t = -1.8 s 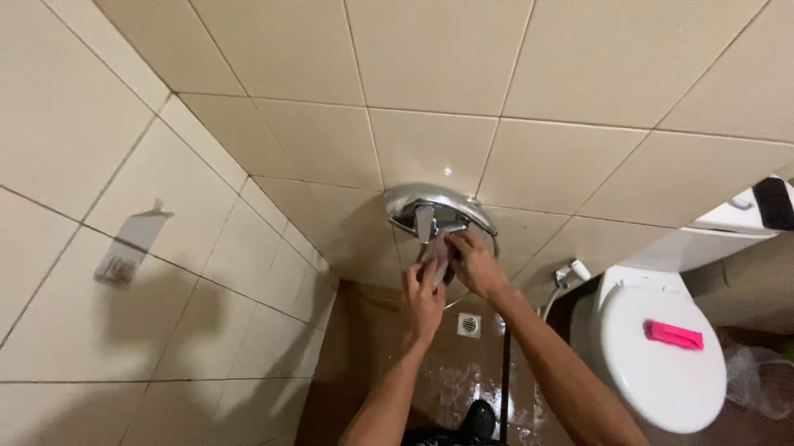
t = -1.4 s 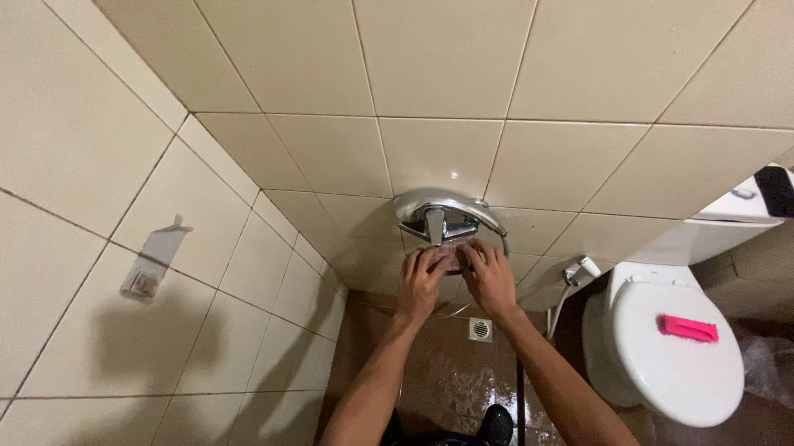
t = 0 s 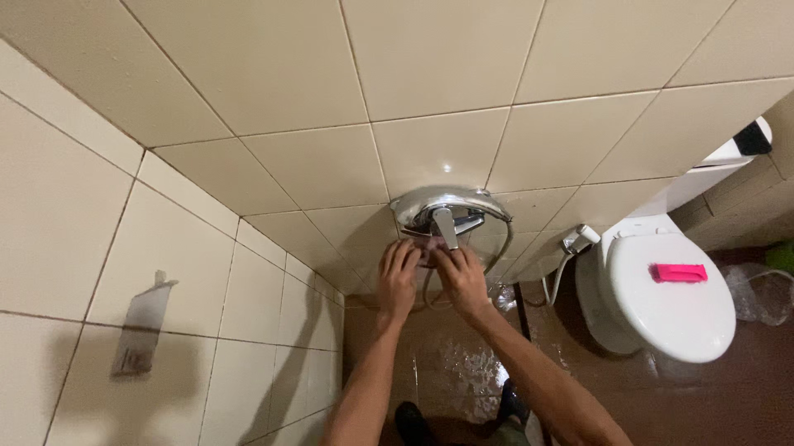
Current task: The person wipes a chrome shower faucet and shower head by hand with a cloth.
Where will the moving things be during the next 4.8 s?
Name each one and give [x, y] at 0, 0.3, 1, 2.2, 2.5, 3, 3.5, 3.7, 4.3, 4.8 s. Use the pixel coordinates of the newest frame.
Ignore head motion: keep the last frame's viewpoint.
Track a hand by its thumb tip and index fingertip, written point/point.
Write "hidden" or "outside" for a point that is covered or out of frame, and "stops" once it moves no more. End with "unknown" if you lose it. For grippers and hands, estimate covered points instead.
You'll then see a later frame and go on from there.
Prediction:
grayish-purple cloth: [428, 249] [460, 239] [469, 243] [449, 217] [449, 224] [448, 221] [451, 231] [446, 223] [447, 223] [442, 216]
left hand: [409, 264]/[415, 249] [446, 258]/[447, 244] [456, 264]/[460, 252] [436, 240]/[441, 221] [437, 234]/[436, 216] [455, 238]/[435, 215] [456, 245]/[439, 226] [450, 235]/[434, 220] [451, 235]/[434, 220] [444, 234]/[427, 213]
right hand: [439, 263]/[436, 246] [473, 254]/[464, 236] [480, 259]/[478, 241] [470, 226]/[466, 207] [465, 228]/[466, 209] [456, 225]/[459, 207] [460, 236]/[463, 217] [458, 224]/[459, 207] [458, 226]/[460, 208] [458, 215]/[455, 197]

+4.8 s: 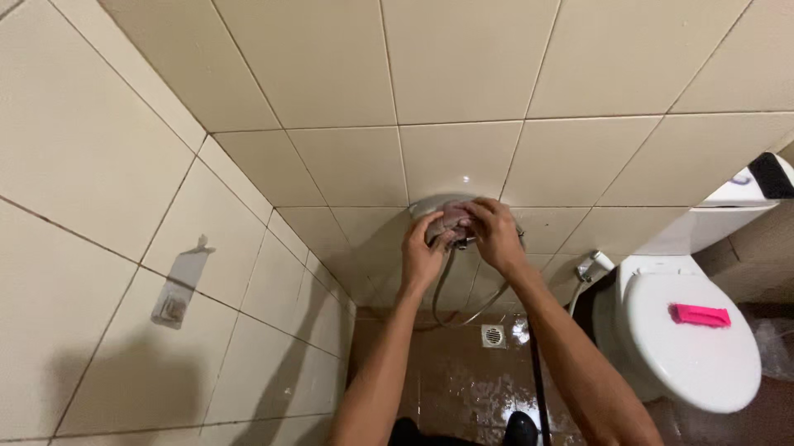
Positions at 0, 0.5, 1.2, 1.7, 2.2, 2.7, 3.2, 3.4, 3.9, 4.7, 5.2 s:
grayish-purple cloth: [453, 219] [444, 209] [520, 225] [496, 218] [429, 224] [439, 220] [425, 243] [422, 234] [461, 210] [523, 228] [507, 216]
left hand: [453, 235]/[439, 215] [435, 225]/[436, 199] [518, 223]/[517, 217] [479, 214]/[494, 203] [420, 243]/[413, 215] [437, 244]/[424, 209] [429, 244]/[405, 231] [429, 242]/[405, 226] [448, 212]/[465, 193] [518, 229]/[524, 217] [493, 215]/[507, 199]
right hand: [468, 220]/[466, 203] [463, 219]/[459, 194] [524, 242]/[526, 217] [507, 219]/[510, 206] [437, 221]/[431, 202] [471, 215]/[461, 195] [480, 223]/[472, 207] [485, 223]/[476, 205] [507, 227]/[505, 199] [531, 246]/[534, 219] [515, 217]/[517, 201]

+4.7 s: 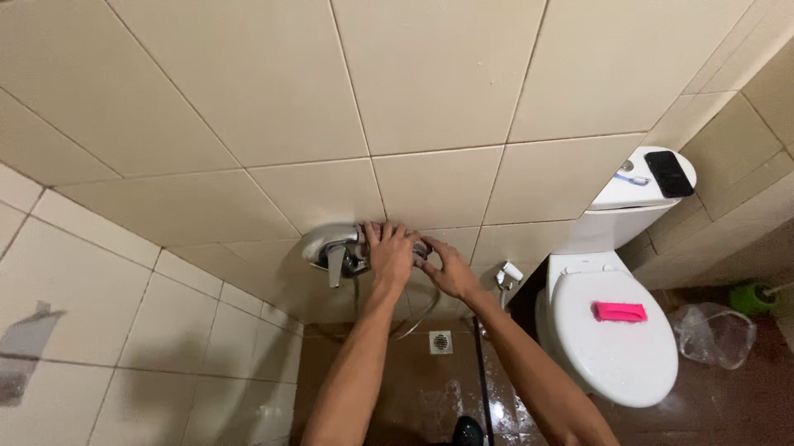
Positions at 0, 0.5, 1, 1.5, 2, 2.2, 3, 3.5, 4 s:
grayish-purple cloth: [414, 245] [393, 236] [345, 225] [341, 250] [338, 258] [338, 257] [340, 274] [340, 264] [329, 243]
left hand: [409, 247]/[415, 235] [378, 238]/[391, 219] [329, 225]/[339, 206] [324, 256]/[327, 235] [321, 266]/[324, 245] [322, 268]/[323, 248] [333, 284]/[328, 263] [326, 271]/[325, 255] [322, 255]/[321, 232]
right hand: [421, 264]/[425, 236] [401, 237]/[404, 220] [358, 221]/[360, 205] [351, 256]/[345, 238] [343, 263]/[349, 242] [339, 264]/[347, 243] [349, 278]/[356, 257] [349, 266]/[355, 249] [345, 247]/[336, 226]

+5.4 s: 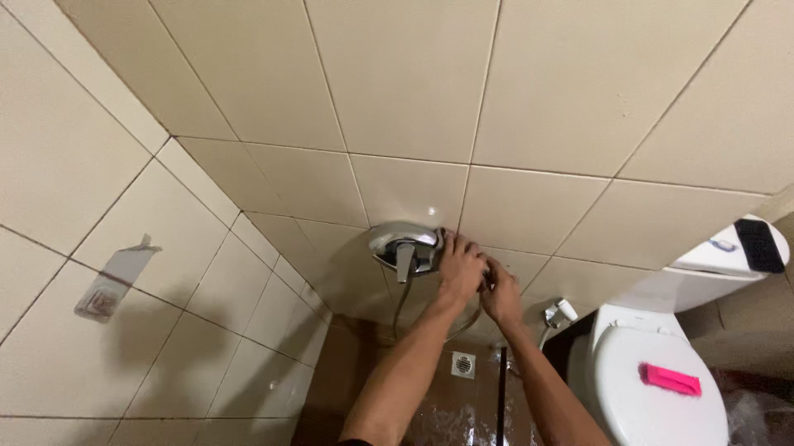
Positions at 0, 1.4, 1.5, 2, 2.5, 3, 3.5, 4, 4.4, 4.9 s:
grayish-purple cloth: [479, 264] [404, 258] [406, 260] [406, 275] [394, 238] [420, 237] [474, 261] [421, 222] [331, 257] [355, 234]
chrome handheld shower head with hose: [414, 235] [414, 235] [414, 235] [414, 235] [414, 235] [414, 235] [414, 235] [414, 235] [410, 233] [434, 248]
left hand: [483, 270]/[480, 255] [399, 268]/[397, 247] [399, 263]/[399, 245] [401, 285]/[398, 262] [392, 248]/[388, 218] [415, 237]/[422, 220] [472, 275]/[477, 255] [396, 234]/[402, 211] [325, 262]/[318, 246] [352, 243]/[343, 218]
right hand: [482, 279]/[487, 257] [409, 262]/[414, 244] [409, 261]/[415, 246] [414, 280]/[413, 260] [402, 242]/[392, 218] [432, 244]/[433, 222] [472, 279]/[485, 257] [474, 260]/[480, 234] [430, 246]/[437, 228] [446, 266]/[441, 266]

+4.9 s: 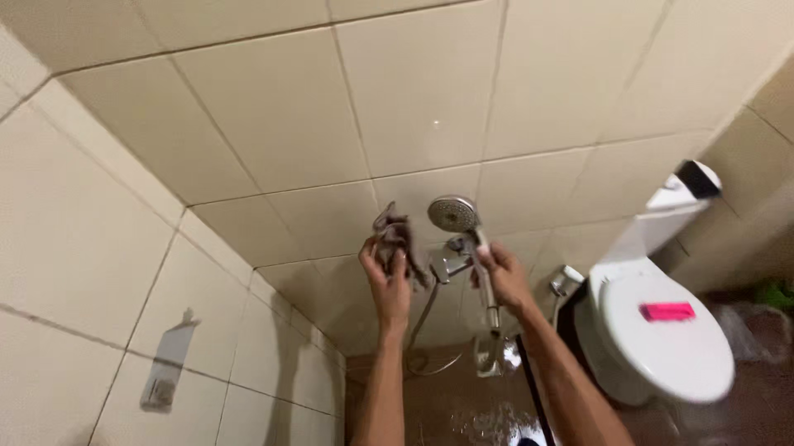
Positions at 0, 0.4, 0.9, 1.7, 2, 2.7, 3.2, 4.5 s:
grayish-purple cloth: [397, 243] [499, 241] [502, 238] [449, 229] [467, 253] [497, 264] [459, 268] [456, 284]
chrome handheld shower head with hose: [471, 233] [507, 287] [560, 284] [514, 279] [508, 290] [519, 306] [498, 310] [509, 297]
left hand: [400, 250]/[380, 233] [494, 261]/[485, 222] [505, 242]/[489, 229] [451, 229]/[431, 212] [477, 255]/[445, 225] [498, 275]/[474, 244] [463, 280]/[435, 259] [455, 274]/[427, 254]
right hand: [480, 250]/[472, 253] [503, 299]/[489, 303] [548, 303]/[534, 305] [505, 286]/[495, 276] [503, 299]/[492, 285] [500, 304]/[516, 270] [491, 311]/[500, 286] [509, 303]/[516, 275]

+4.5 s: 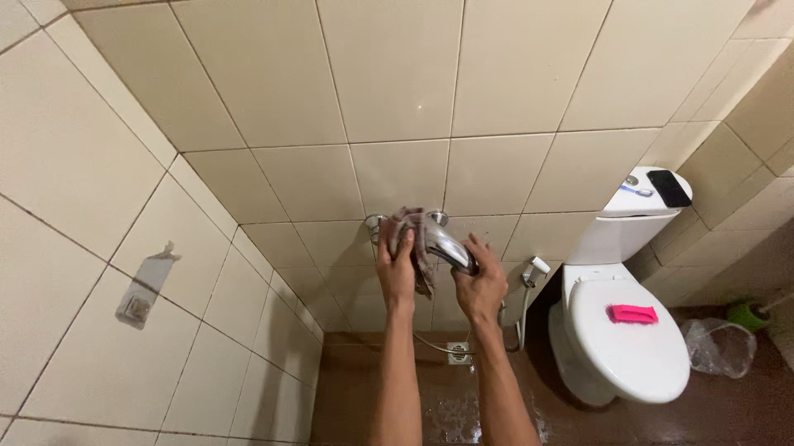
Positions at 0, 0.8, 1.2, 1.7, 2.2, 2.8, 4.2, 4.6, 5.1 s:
grayish-purple cloth: [411, 243] [401, 249] [400, 247] [416, 255] [420, 280] [417, 276] [413, 271] [403, 275] [392, 286]
chrome handheld shower head with hose: [447, 245] [425, 243] [423, 233] [437, 233] [438, 237] [450, 250] [474, 264] [452, 258] [417, 246]
left hand: [408, 232]/[389, 217] [412, 242]/[381, 220] [419, 244]/[388, 235] [436, 277]/[417, 248] [441, 292]/[408, 261] [430, 283]/[406, 259] [420, 278]/[408, 250] [420, 283]/[400, 251] [411, 291]/[383, 271]
right hand: [457, 265]/[465, 239] [432, 263]/[430, 249] [430, 267]/[430, 252] [445, 260]/[430, 259] [433, 249]/[429, 249] [486, 280]/[486, 253] [510, 262]/[510, 248] [481, 258]/[468, 238] [432, 262]/[456, 214]

